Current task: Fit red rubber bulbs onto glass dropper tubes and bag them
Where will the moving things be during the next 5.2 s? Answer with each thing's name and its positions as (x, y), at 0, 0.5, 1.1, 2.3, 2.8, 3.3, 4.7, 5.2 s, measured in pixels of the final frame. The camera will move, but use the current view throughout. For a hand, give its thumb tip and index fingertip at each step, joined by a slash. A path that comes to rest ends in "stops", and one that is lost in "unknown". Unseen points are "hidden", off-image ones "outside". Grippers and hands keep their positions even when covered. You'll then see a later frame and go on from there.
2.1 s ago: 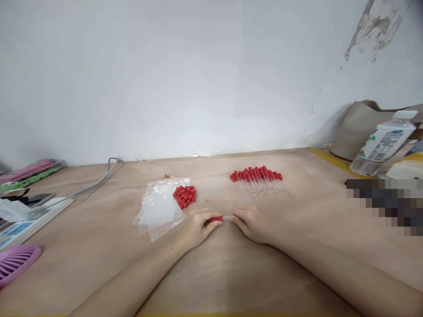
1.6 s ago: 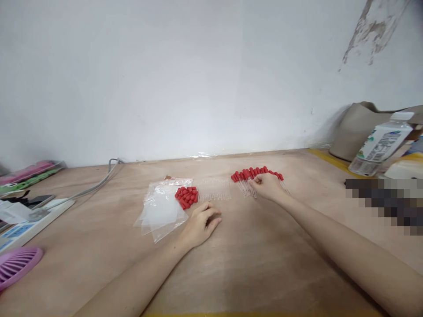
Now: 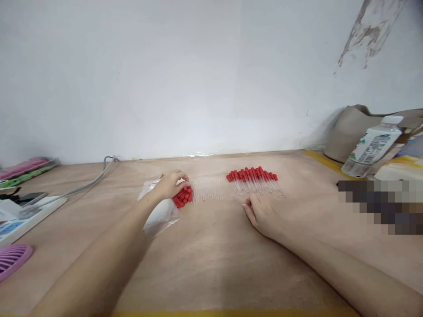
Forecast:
red rubber bulb: hidden hidden (181, 183) (212, 215) (215, 219) (212, 218) stops
clear glass dropper tube: (243, 204) (240, 204) (239, 201) (225, 214) (227, 216) (227, 217) stops
left hand: (187, 182)/(188, 183) (193, 187)/(189, 186) (191, 176)/(194, 172) (216, 215)/(218, 216) (218, 221)/(221, 222) stops
right hand: (248, 205)/(249, 209) (247, 207)/(247, 211) (247, 207)/(240, 202) (231, 216)/(226, 215) (232, 217)/(226, 218) (232, 217)/(227, 221) (233, 218)/(229, 220) (230, 219)/(228, 224)

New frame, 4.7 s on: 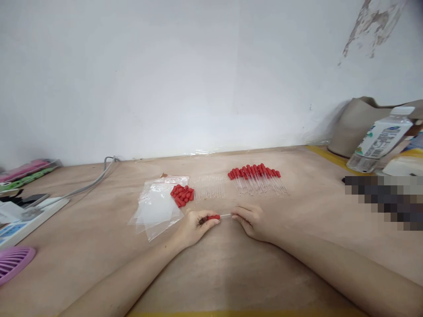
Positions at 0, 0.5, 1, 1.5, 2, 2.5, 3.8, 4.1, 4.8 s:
red rubber bulb: (213, 217) (213, 219) (222, 198) (246, 176) hidden hidden hidden hidden hidden
clear glass dropper tube: (229, 215) (227, 218) (234, 206) hidden hidden hidden hidden hidden hidden
red rubber bulb: hidden hidden hidden hidden hidden hidden (212, 203) (214, 213) (214, 208)
clear glass dropper tube: hidden hidden hidden hidden (224, 186) (225, 185) (239, 197) (232, 205) (228, 209)
stack of clear zip bags: (157, 206) (157, 206) (157, 206) (157, 206) (157, 206) (164, 195) (170, 196) stops
pile of red rubber bulbs: (182, 195) (182, 195) (182, 195) (182, 195) (180, 192) (190, 186) (191, 191) stops
left hand: (218, 220)/(221, 220) (218, 221)/(221, 219) (214, 213)/(216, 202) (214, 213)/(216, 214) (204, 203)/(204, 200) (197, 184)/(197, 183) (215, 205)/(213, 201) (218, 215)/(216, 216) (218, 211)/(219, 210)
right hand: (236, 216)/(231, 218) (232, 218)/(231, 223) (239, 208)/(237, 213) (244, 178)/(248, 185) (225, 183)/(228, 183) (227, 184)/(229, 182) (244, 200)/(236, 197) (239, 208)/(236, 209) (236, 212)/(232, 212)

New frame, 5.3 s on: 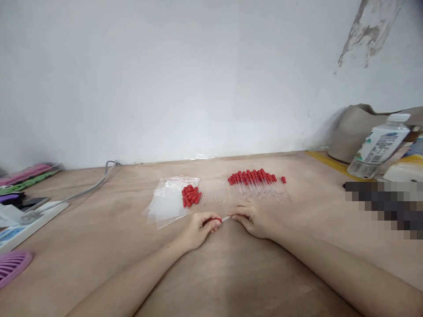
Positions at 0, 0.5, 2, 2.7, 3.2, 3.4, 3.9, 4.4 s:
red rubber bulb: (217, 220) (214, 219) (253, 178) hidden hidden hidden hidden hidden
glass dropper with red bulb: (286, 185) (286, 185) (286, 185) (285, 185) (278, 183) stops
right hand: (234, 216)/(227, 218) (234, 218)/(230, 222) (250, 179)/(254, 188) (280, 183)/(285, 186) unknown

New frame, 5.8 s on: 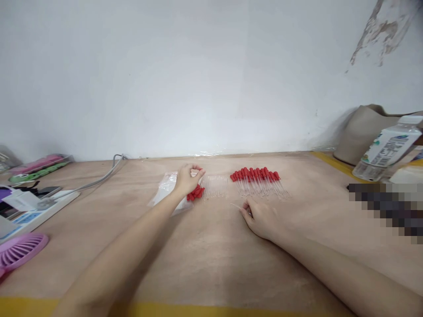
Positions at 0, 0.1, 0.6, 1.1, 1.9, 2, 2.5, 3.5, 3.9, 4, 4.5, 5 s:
red rubber bulb: hidden (203, 182) (210, 210) (214, 209) (219, 219) (220, 219) (215, 213) (216, 218) (219, 215) (228, 202) (255, 178) hidden
clear glass dropper tube: (241, 207) (239, 207) (234, 204) (230, 209) (230, 217) (230, 217) (230, 211) (229, 218) (233, 216) (241, 207) hidden hidden
left hand: (203, 174)/(201, 175) (207, 183)/(205, 182) (217, 212)/(212, 210) (220, 212)/(219, 211) (221, 219)/(225, 223) (222, 221)/(225, 224) (219, 215)/(221, 213) (221, 221)/(224, 220) (220, 217)/(221, 211) (219, 217)/(220, 211) (219, 217)/(220, 215) (220, 217)/(221, 216)
right hand: (245, 209)/(246, 211) (245, 208)/(246, 211) (240, 207)/(235, 207) (237, 214)/(230, 211) (237, 216)/(228, 218) (237, 216)/(228, 218) (238, 213)/(233, 213) (233, 217)/(231, 222) (240, 218)/(237, 220) (247, 209)/(243, 211) (255, 178)/(257, 183) (242, 180)/(246, 185)

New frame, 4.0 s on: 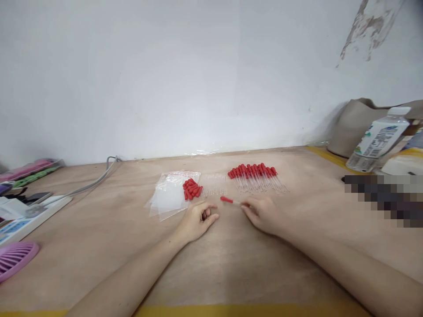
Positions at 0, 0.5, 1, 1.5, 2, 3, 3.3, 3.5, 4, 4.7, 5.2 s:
red rubber bulb: (226, 200) (253, 174) hidden hidden hidden hidden hidden hidden hidden hidden hidden
red rubber bulb: hidden hidden hidden hidden hidden (210, 207) (212, 208) (213, 209) (216, 213) (215, 215) (213, 217)
clear glass dropper tube: hidden hidden hidden (230, 188) (242, 204) (241, 200) (234, 204) (229, 207) (228, 212) stops
left hand: (218, 215)/(219, 209) (218, 215)/(219, 214) (219, 215)/(220, 214) (214, 211)/(216, 210) (201, 190)/(200, 187) (215, 209)/(214, 204) (217, 211)/(218, 209) (217, 211)/(219, 209) (219, 214)/(222, 215) (222, 219)/(224, 216) (222, 219)/(223, 221)
right hand: (245, 206)/(242, 208) (253, 175)/(255, 179) (239, 178)/(243, 182) (234, 188)/(236, 189) (245, 206)/(246, 205) (246, 201)/(247, 205) (241, 204)/(236, 204) (237, 208)/(231, 210) (234, 213)/(229, 215) (238, 215)/(232, 213) (235, 214)/(231, 218)

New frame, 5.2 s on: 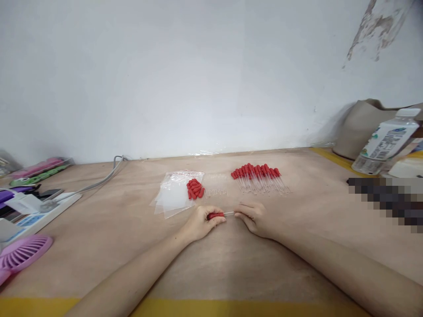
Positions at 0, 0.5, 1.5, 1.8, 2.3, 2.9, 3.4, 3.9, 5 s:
red rubber bulb: (217, 216) (217, 216) (218, 213) (218, 214) (217, 210) (275, 164) (275, 169) stops
clear glass dropper tube: (231, 213) (230, 214) (232, 213) (232, 213) (231, 210) (283, 174) (281, 181) stops
left hand: (225, 218)/(226, 220) (225, 218)/(226, 219) (222, 217)/(222, 215) (222, 217)/(222, 216) (221, 214)/(220, 210) (221, 216)/(214, 219) (221, 216)/(216, 210) (220, 213)/(222, 217) (201, 195)/(198, 197)
right hand: (238, 213)/(234, 217) (231, 214)/(232, 221) (235, 213)/(234, 218) (234, 212)/(235, 220) (234, 212)/(234, 216) (281, 173)/(283, 180) (278, 176)/(283, 183) (253, 185)/(255, 190) (233, 182)/(235, 184)

